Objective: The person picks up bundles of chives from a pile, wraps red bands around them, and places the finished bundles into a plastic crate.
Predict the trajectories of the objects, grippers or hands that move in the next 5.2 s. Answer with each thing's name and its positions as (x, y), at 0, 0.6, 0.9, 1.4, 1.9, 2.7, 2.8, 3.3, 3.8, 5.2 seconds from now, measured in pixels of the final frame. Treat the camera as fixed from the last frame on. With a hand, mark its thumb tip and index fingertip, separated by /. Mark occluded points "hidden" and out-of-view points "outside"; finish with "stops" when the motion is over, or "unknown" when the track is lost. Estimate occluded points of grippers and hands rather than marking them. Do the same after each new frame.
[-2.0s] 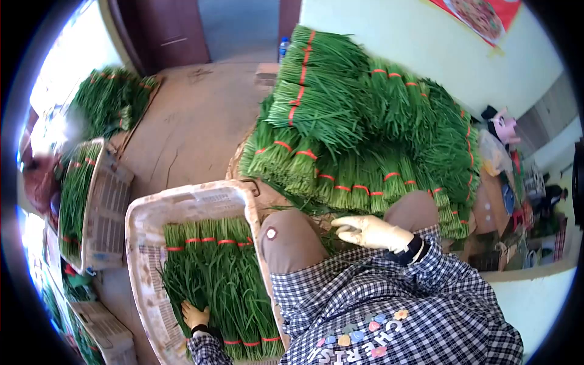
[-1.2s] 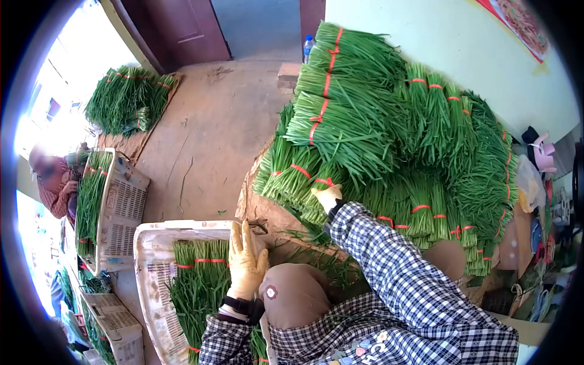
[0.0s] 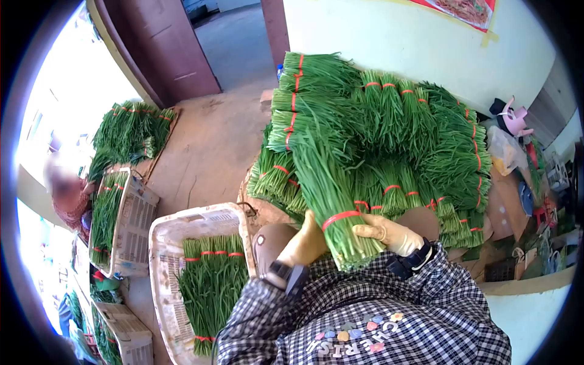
chive bundle with red band: (328, 190) (309, 198) (301, 200) (308, 192) (324, 179) (297, 184) (308, 184) (308, 199) (298, 198) (275, 199)
left hand: (309, 207)/(334, 208) (315, 199)/(329, 196) (301, 199)/(316, 195) (306, 202)/(326, 198) (337, 215)/(331, 197) (305, 197)/(313, 186) (300, 197)/(313, 187) (316, 202)/(327, 197) (306, 197)/(315, 195) (273, 200)/(289, 190)
right hand: (357, 226)/(343, 218) (335, 258)/(334, 250) (358, 263)/(368, 258) (334, 272)/(317, 253) (331, 196)/(336, 176) (334, 233)/(346, 187) (336, 229)/(346, 191) (347, 218)/(342, 206) (353, 239)/(358, 235) (363, 230)/(362, 220)

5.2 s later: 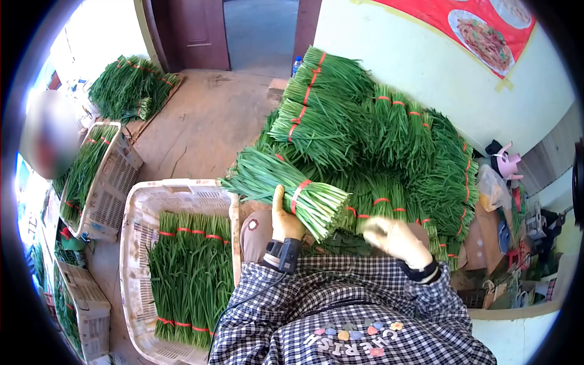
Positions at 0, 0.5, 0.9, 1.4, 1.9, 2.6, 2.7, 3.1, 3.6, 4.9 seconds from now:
chive bundle with red band: (278, 185) (287, 180) (334, 162) (334, 176) (340, 175) (344, 170) (345, 171) (345, 171) (348, 178) (314, 168)
left hand: (277, 185)/(293, 179) (297, 187)/(304, 183) (345, 217)/(333, 192) (345, 221)/(336, 196) (347, 221)/(337, 195) (324, 196)/(328, 186) (323, 196)/(329, 187) (320, 195)/(328, 188) (325, 199)/(328, 191) (326, 212)/(323, 198)
right hand: (367, 232)/(367, 222) (373, 218)/(369, 223) (342, 187)/(358, 157) (357, 186)/(360, 174) (410, 193)/(421, 172) (351, 201)/(352, 190) (353, 202)/(354, 193) (363, 209)/(366, 199) (365, 229)/(368, 225) (447, 262)/(444, 260)

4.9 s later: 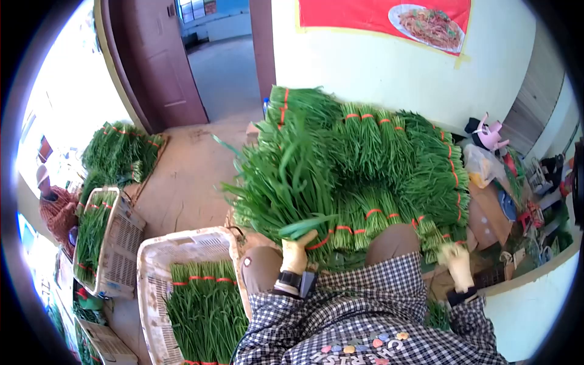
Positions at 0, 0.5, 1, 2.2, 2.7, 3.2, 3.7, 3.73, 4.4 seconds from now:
chive bundle with red band: (292, 199) (297, 194) (198, 247) (215, 306) (234, 288) (239, 291) (235, 296) stops
left hand: (312, 235)/(306, 223) (319, 240)/(318, 226) (244, 261)/(234, 240) (213, 303)/(202, 292) (240, 280)/(222, 277) (244, 284)/(224, 280) (245, 274)/(233, 261) stops
right hand: (443, 250)/(439, 250) (435, 295)/(438, 291) (279, 277)/(248, 227) (248, 258)/(232, 241) (322, 243)/(315, 230) (297, 218)/(292, 207) (263, 203)/(276, 207) (262, 204)/(275, 206) (269, 200)/(273, 205)

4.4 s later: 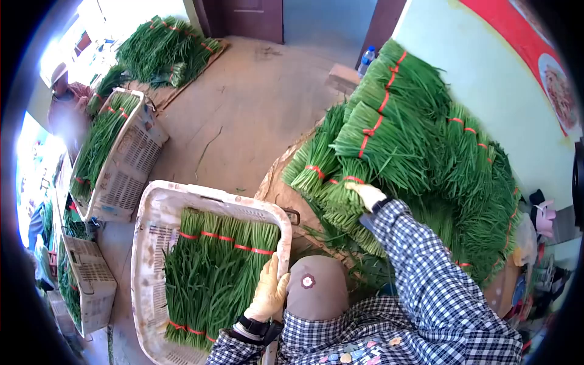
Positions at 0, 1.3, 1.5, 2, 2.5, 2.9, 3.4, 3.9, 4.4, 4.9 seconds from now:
chive bundle with red band: (355, 174) (405, 251) (405, 251) (438, 244) (437, 243) (433, 237) (433, 232) (434, 237) (430, 236) (426, 229)
left hand: (289, 276)/(274, 251) (396, 248)/(406, 242) (403, 255)/(407, 242) (418, 272)/(418, 252) (416, 272)/(419, 259) (416, 268)/(416, 255) (416, 267)/(418, 251) (417, 268)/(419, 253) (414, 264)/(414, 246) (410, 262)/(409, 246)
right hand: (347, 183)/(346, 188) (446, 334)/(453, 306) (439, 316)/(450, 286) (450, 268)/(446, 250) (454, 270)/(448, 255) (486, 268)/(489, 242) (454, 275)/(457, 264) (456, 265)/(458, 265) (416, 356)/(403, 349) (444, 279)/(445, 270)

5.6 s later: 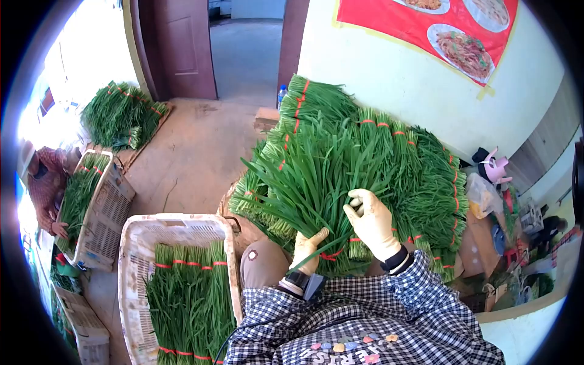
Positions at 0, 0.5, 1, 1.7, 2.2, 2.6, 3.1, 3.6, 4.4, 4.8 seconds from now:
chive bundle with red band: (319, 196) (330, 176) (281, 260) (288, 260) (285, 259) (279, 262) (284, 263) stops
left hand: (326, 226)/(321, 215) (321, 205)/(319, 190) (275, 274)/(261, 249) (281, 301)/(242, 263) (281, 301)/(240, 263) (267, 307)/(243, 266) (266, 305)/(244, 266) (271, 299)/(244, 267) (275, 301)/(246, 265) (276, 301)/(246, 265)
right hand: (346, 206)/(353, 192) (375, 191)/(376, 191) (315, 272)/(310, 269) (351, 229)/(347, 220) (305, 258)/(304, 253) (312, 270)/(301, 263) (363, 251)/(358, 240) (334, 231)/(324, 230) (436, 334)/(434, 329) (390, 258)/(388, 248)

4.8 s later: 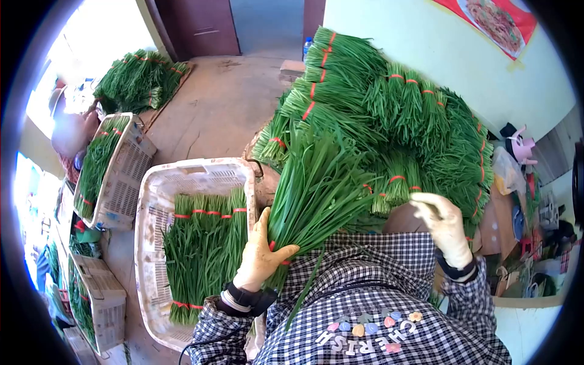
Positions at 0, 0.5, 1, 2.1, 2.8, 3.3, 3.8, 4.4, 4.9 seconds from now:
chive bundle with red band: (308, 201) (302, 204) (296, 202) (303, 204) (311, 203) (302, 208) (344, 231) (335, 238) (330, 246)
left hand: (294, 246)/(265, 206) (296, 246)/(264, 206) (286, 247)/(258, 207) (282, 250)/(262, 207) (290, 215)/(279, 198) (278, 213)/(275, 197) (331, 274)/(342, 239) (293, 290)/(270, 236) (241, 273)/(220, 243)
right hand: (417, 206)/(416, 195) (326, 178)/(318, 171) (323, 197)/(316, 190) (382, 234)/(384, 238) (398, 229)/(398, 207) (340, 237)/(319, 225) (352, 243)/(343, 233) (409, 190)/(399, 190) (297, 281)/(259, 249)

